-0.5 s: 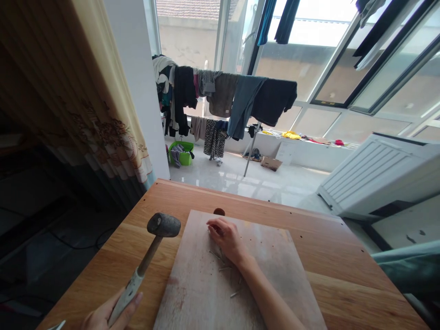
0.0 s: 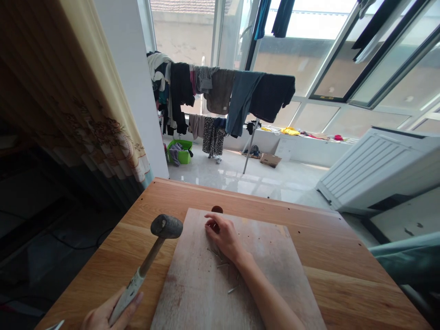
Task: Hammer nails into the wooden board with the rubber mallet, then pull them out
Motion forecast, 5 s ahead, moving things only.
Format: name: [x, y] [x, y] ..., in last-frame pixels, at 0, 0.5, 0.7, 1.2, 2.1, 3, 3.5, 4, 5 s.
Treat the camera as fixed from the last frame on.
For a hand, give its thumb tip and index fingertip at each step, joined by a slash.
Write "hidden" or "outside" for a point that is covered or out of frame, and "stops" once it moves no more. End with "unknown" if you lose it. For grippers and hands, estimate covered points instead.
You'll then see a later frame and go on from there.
rubber mallet with white grip: hidden [157, 254] [173, 238] [179, 239] [181, 240] [170, 247] [162, 250] [163, 253] [160, 254]
steel nail: hidden hidden hidden hidden hidden hidden [219, 252] [219, 248] [215, 228]
right hand: [208, 227]/[202, 219] [208, 227]/[204, 216] [209, 228]/[205, 217] [210, 229]/[207, 211] [210, 230]/[206, 211] [208, 228]/[205, 210] [214, 226]/[214, 206] [226, 252]/[218, 249] [217, 230]/[212, 231]

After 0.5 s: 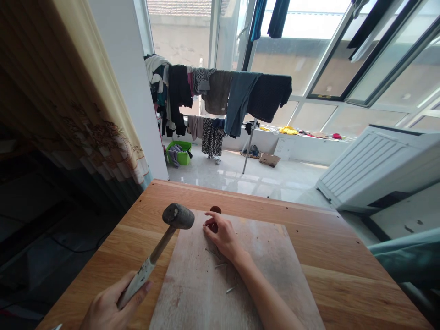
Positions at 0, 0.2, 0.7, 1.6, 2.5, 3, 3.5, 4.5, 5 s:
rubber mallet with white grip: [155, 255] [171, 239] [177, 240] [179, 240] [168, 247] [160, 251] [161, 254] [158, 255] [170, 246]
steel nail: hidden hidden hidden hidden hidden [217, 252] [217, 248] [213, 228] [213, 230]
left hand: [150, 282]/[141, 297] [160, 264]/[159, 265] [165, 263]/[164, 266] [164, 264]/[164, 263] [156, 273]/[157, 271] [148, 278]/[149, 278] [148, 281]/[150, 279] [148, 282]/[150, 280] [159, 274]/[159, 270]
right hand: [206, 227]/[202, 216] [207, 228]/[203, 217] [208, 229]/[205, 212] [209, 230]/[204, 211] [206, 228]/[203, 210] [212, 226]/[212, 206] [224, 251]/[216, 249] [216, 230]/[210, 230] [216, 230]/[211, 230]

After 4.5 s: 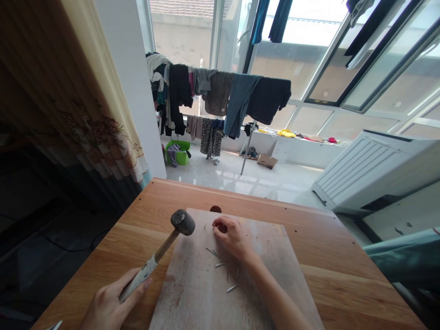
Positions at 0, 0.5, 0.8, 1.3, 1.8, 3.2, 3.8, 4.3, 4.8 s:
rubber mallet with white grip: [159, 254] [171, 245] [185, 240] [189, 241] [186, 239] [170, 257] [168, 258] [171, 257] [181, 248]
steel nail: hidden hidden hidden hidden hidden [231, 232] [222, 228] stops
left hand: [148, 281]/[151, 279] [160, 272]/[159, 269] [174, 263]/[171, 264] [171, 263]/[172, 266] [168, 263]/[168, 262] [156, 285]/[158, 282] [153, 287]/[155, 286] [158, 285]/[160, 283] [170, 276]/[171, 273]
right hand: [216, 229]/[211, 230] [216, 229]/[212, 229] [216, 229]/[214, 232] [218, 230]/[219, 235] [217, 229]/[215, 232] [236, 235]/[228, 236] [223, 228]/[218, 229] stops

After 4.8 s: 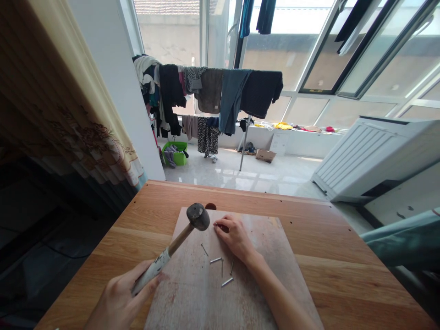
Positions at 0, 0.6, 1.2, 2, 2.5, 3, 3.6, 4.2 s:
rubber mallet with white grip: [173, 247] [182, 240] [188, 240] [185, 236] [189, 236] [189, 240] [191, 241] [172, 236]
left hand: [162, 275]/[164, 273] [171, 266]/[170, 264] [177, 264]/[174, 266] [174, 260]/[172, 260] [179, 260]/[178, 260] [179, 263]/[176, 265] [175, 261]/[174, 265] [158, 263]/[158, 256]
right hand: [215, 226]/[212, 227] [216, 227]/[212, 228] [216, 227]/[215, 233] [216, 227]/[214, 227] [218, 227]/[216, 230] [220, 228]/[220, 233] [219, 228]/[219, 233] [218, 227]/[216, 229]

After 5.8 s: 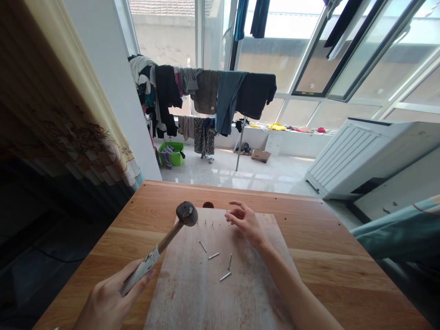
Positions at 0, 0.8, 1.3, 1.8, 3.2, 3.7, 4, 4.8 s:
rubber mallet with white grip: [163, 246] [168, 243] [188, 237] [196, 234] [180, 235] [170, 246] [169, 250] [170, 250]
steel nail: [227, 214] [221, 224] stops
steel nail: [214, 256] [214, 256] [214, 256] [214, 256] [214, 256] [214, 256] [213, 251] [231, 222]
left hand: [149, 275]/[151, 268] [157, 269]/[159, 265] [178, 260]/[176, 260] [188, 254]/[184, 256] [171, 259]/[168, 256] [159, 272]/[159, 265] [159, 276]/[160, 269] [158, 276]/[160, 270]
right hand: [226, 214]/[227, 208] [222, 223]/[220, 225] [222, 225]/[220, 226] [223, 224]/[222, 228] [222, 225]/[220, 225] [220, 253]/[217, 252] [222, 252]/[218, 254] [232, 222]/[230, 224]

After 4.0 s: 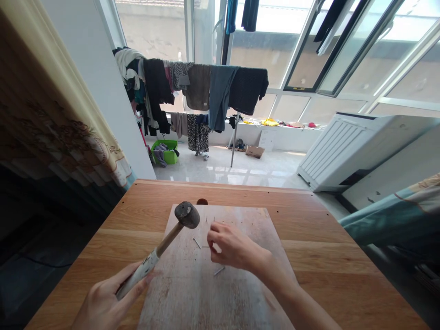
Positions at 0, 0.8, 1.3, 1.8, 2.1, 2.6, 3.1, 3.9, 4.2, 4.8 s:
rubber mallet with white grip: [162, 248] [162, 248] [171, 244] [174, 244] [176, 244] stops
steel nail: [207, 247] [225, 218] stops
left hand: [150, 276]/[152, 268] [150, 275]/[152, 269] [162, 270]/[160, 266] [165, 269]/[163, 265] [167, 268]/[165, 265] stops
right hand: [215, 247]/[211, 250] [226, 217]/[224, 219] [225, 220]/[223, 221] [225, 220]/[222, 221] [224, 220]/[223, 222] [223, 221]/[223, 223] [224, 221]/[223, 222] [224, 220]/[223, 222] [224, 220]/[223, 222] [228, 220]/[225, 209]

